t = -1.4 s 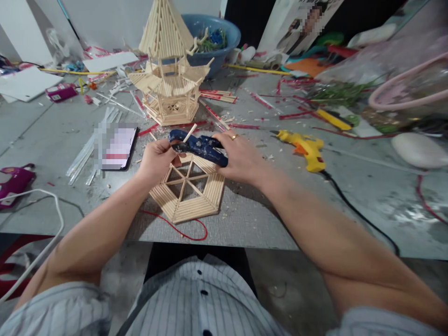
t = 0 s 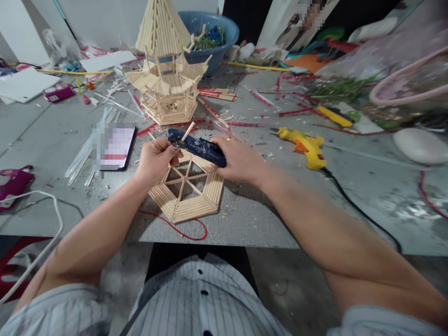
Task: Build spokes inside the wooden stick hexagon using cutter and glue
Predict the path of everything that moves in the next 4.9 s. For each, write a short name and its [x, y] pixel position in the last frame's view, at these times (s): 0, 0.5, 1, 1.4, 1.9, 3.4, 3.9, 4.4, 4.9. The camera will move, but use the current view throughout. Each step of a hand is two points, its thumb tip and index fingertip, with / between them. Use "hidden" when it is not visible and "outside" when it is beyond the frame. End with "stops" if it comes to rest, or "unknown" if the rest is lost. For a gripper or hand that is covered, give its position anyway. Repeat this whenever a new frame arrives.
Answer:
blue cutter: [201, 147] [201, 149] [202, 147] [218, 134] [219, 141] stops
short wooden stick: [185, 136] [184, 136] [181, 143] [183, 147] [191, 156] [197, 195] stops
left hand: [181, 145]/[179, 156] [184, 144]/[180, 154] [186, 146]/[183, 154] [185, 149]/[187, 155] [193, 158]/[194, 157] [196, 197]/[191, 202] [195, 197]/[190, 202] [194, 199]/[190, 202] [193, 198]/[195, 201]
right hand: [215, 165]/[207, 146] [212, 165]/[208, 153] [210, 160]/[212, 155] [220, 149]/[229, 130] [214, 154]/[229, 135] stops

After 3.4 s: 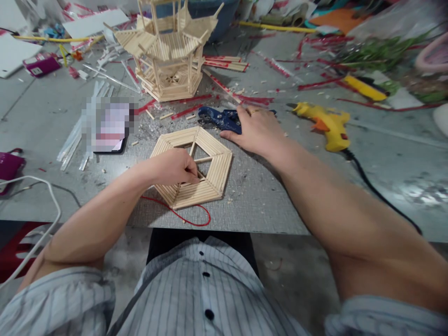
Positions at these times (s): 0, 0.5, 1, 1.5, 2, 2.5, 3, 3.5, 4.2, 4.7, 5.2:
blue cutter: [227, 120] [227, 120] [227, 120] [227, 120] [227, 120] [226, 120] [231, 102] [217, 125] [214, 129] stops
short wooden stick: [199, 179] [199, 180] [199, 180] [199, 179] [198, 178] [200, 177] [195, 135] [191, 128] [188, 133] stops
left hand: [197, 181]/[192, 187] [197, 182]/[191, 187] [196, 183]/[191, 187] [194, 182]/[197, 186] [194, 181]/[196, 186] [196, 177]/[195, 182] [196, 143]/[194, 139] [193, 131]/[186, 136] [194, 134]/[192, 136] stops
right hand: [217, 132]/[236, 108] [216, 133]/[235, 110] [218, 133]/[236, 110] [217, 133]/[236, 110] [218, 133]/[235, 108] [218, 135]/[233, 113] [233, 125]/[233, 92] [224, 140]/[215, 104] [224, 143]/[211, 117] [224, 143]/[211, 120] [223, 144]/[217, 128]

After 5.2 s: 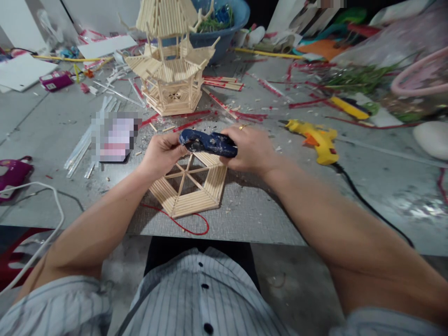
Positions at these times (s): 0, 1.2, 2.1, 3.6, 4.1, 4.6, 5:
blue cutter: [213, 144] [212, 142] [212, 143] [219, 131] [216, 135] [211, 142] [211, 142]
short wooden stick: [188, 147] [189, 144] [189, 145] [194, 143] [195, 141] [188, 143] [186, 144]
right hand: [222, 155]/[216, 141] [221, 154]/[215, 134] [222, 153]/[217, 136] [222, 149]/[220, 132] [223, 150]/[219, 129] [223, 154]/[216, 133] [222, 153]/[217, 134]

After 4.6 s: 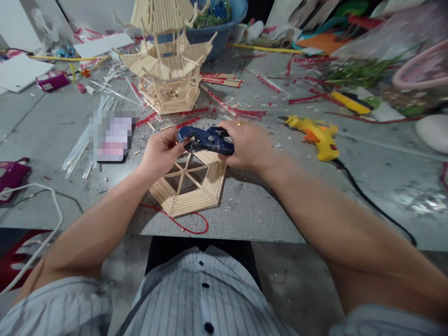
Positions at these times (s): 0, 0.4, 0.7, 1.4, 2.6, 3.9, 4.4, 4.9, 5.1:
blue cutter: [210, 140] [209, 140] [209, 140] [208, 141] [209, 139] [208, 140] [208, 138] [223, 123] [222, 129]
short wooden stick: [186, 142] [184, 143] [183, 143] [182, 144] hidden [181, 143] [187, 143] [197, 182] [199, 183]
right hand: [222, 152]/[215, 131] [221, 151]/[216, 132] [221, 151]/[216, 133] [220, 153]/[215, 136] [219, 152]/[216, 130] [218, 152]/[214, 135] [218, 152]/[216, 137] [222, 139]/[232, 119] [216, 143]/[232, 123]

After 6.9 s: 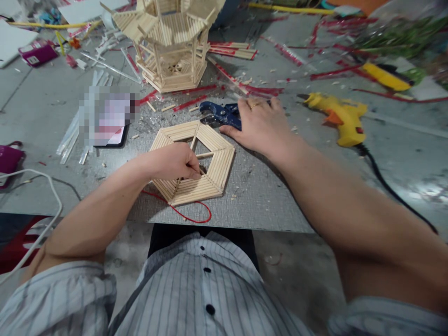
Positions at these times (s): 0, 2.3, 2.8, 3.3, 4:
blue cutter: [228, 114] [222, 107] stops
short wooden stick: [201, 175] [200, 174] [187, 133] [176, 112] [178, 112]
yellow hot glue gun: hidden [348, 99] [385, 17] [301, 87] [235, 141]
left hand: [198, 177]/[196, 182] [194, 176]/[192, 182] [190, 124]/[187, 131] [174, 108]/[172, 115] [176, 108]/[175, 117]
right hand: [217, 127]/[232, 102] [328, 120]/[347, 111] [320, 72]/[323, 67] unknown

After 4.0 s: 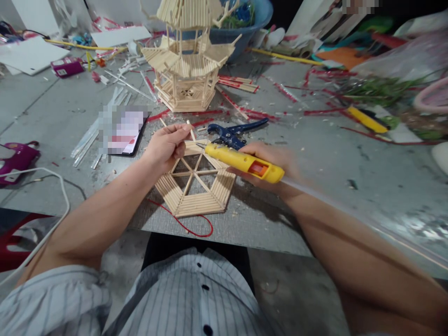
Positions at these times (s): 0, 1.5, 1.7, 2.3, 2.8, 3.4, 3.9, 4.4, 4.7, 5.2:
short wooden stick: [191, 131] [192, 131] [193, 131] [196, 133] [208, 142] stops
yellow hot glue gun: [244, 162] [247, 161] [247, 160] [268, 146] [270, 134] stops
left hand: [190, 126]/[188, 135] [191, 128]/[188, 135] [193, 128]/[190, 136] [199, 130]/[193, 138] [207, 149]/[205, 153] stops
right hand: [227, 169]/[232, 161] [229, 169]/[232, 159] [230, 167]/[232, 158] [240, 160]/[248, 156] [262, 142]/[257, 152] [259, 145]/[257, 154] stops

